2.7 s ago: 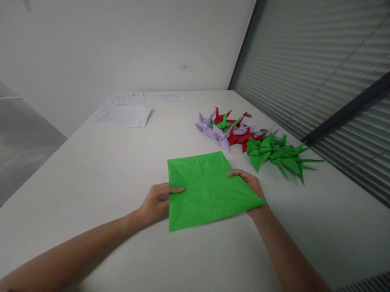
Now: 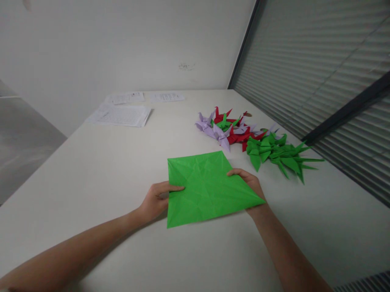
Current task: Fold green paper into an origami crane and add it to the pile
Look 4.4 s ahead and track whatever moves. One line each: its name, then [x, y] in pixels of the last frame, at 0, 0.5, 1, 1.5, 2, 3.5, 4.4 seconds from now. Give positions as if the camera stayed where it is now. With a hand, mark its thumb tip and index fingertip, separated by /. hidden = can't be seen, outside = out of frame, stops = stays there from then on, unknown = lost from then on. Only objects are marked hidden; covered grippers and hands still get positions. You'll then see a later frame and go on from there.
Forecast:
green origami paper sheet: [206, 186] [206, 186] [208, 172] [212, 175] [202, 183] [201, 179] [200, 182]
left hand: [181, 197]/[185, 189] [180, 195]/[185, 188] [173, 183]/[175, 180] [176, 194]/[179, 183] [186, 208]/[194, 199] [187, 209]/[193, 199] [180, 196]/[188, 189]
right hand: [229, 178]/[228, 175] [230, 176]/[229, 174] [234, 171]/[234, 168] [234, 168]/[239, 163] [206, 191]/[206, 174] [191, 198]/[193, 179] [200, 193]/[204, 174]

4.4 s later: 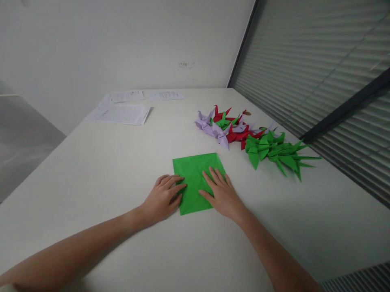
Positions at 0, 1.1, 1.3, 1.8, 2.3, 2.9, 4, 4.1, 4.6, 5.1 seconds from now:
left hand: [179, 194]/[187, 186] [185, 198]/[186, 186] [184, 198]/[185, 186] [184, 198]/[186, 185] [184, 197]/[186, 185] [186, 203]/[184, 184] [187, 209]/[191, 192] [183, 193]/[185, 189] [172, 171]/[170, 158] [179, 187]/[183, 177]
right hand: [199, 190]/[203, 172] [195, 171]/[201, 155] [176, 176]/[178, 161] [189, 164]/[194, 152] [187, 163]/[188, 151] [196, 192]/[193, 173] [233, 194]/[223, 192] [238, 187]/[231, 180] [217, 170]/[219, 158] [223, 171]/[221, 168]

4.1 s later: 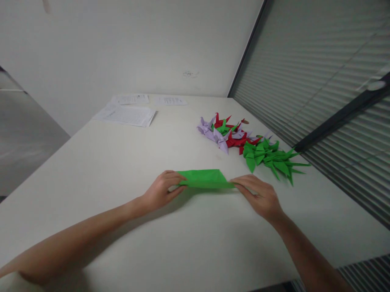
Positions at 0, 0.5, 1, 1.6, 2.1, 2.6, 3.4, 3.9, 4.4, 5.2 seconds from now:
green origami paper sheet: [204, 178] [198, 178] [201, 178] [199, 180] [199, 178] [198, 166] [198, 176] [198, 178] [198, 181] [200, 182]
left hand: [186, 189]/[188, 186] [176, 169]/[175, 157] [182, 184]/[186, 175] [179, 187]/[180, 173] [179, 186]/[179, 174] [179, 181]/[181, 177] [181, 177]/[181, 174] [176, 169]/[174, 172] stops
right hand: [236, 185]/[230, 179] [217, 171]/[219, 160] [223, 171]/[221, 169] [219, 181]/[215, 174] [216, 185]/[213, 177] [217, 178]/[217, 181] [215, 173]/[215, 166] [215, 172]/[213, 172] [218, 170]/[217, 173] [219, 170]/[220, 174]

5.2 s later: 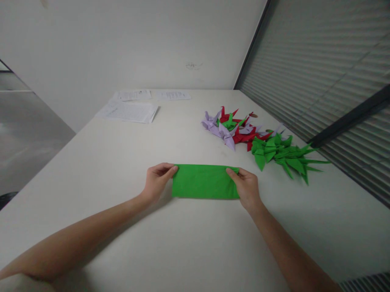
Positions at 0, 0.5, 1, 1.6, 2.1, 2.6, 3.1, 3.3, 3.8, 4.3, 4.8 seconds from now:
right hand: [226, 169]/[226, 173] [226, 169]/[227, 173] [227, 169]/[227, 174] [229, 168]/[227, 168] [230, 167]/[230, 169] [231, 167]/[230, 167] [233, 166]/[232, 166] stops

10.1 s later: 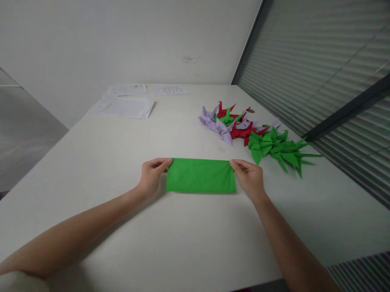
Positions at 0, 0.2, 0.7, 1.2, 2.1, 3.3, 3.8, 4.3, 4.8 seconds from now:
green origami paper sheet: [201, 176] [201, 176] [201, 173] [201, 167] [204, 173] [198, 178] stops
left hand: [173, 160]/[172, 162] [174, 160]/[172, 162] [175, 159]/[173, 161] [175, 158]/[173, 159] [173, 162]/[171, 164] [169, 188]/[172, 190] [169, 193]/[181, 190] [176, 208]/[185, 190] [184, 204]/[184, 194]
right hand: [230, 162]/[227, 163] [231, 161]/[228, 162] [230, 163]/[228, 165] [232, 162]/[227, 164] [238, 168]/[236, 173] [229, 191]/[221, 191] [229, 197]/[221, 191] [222, 205]/[217, 191] [221, 206]/[218, 193]

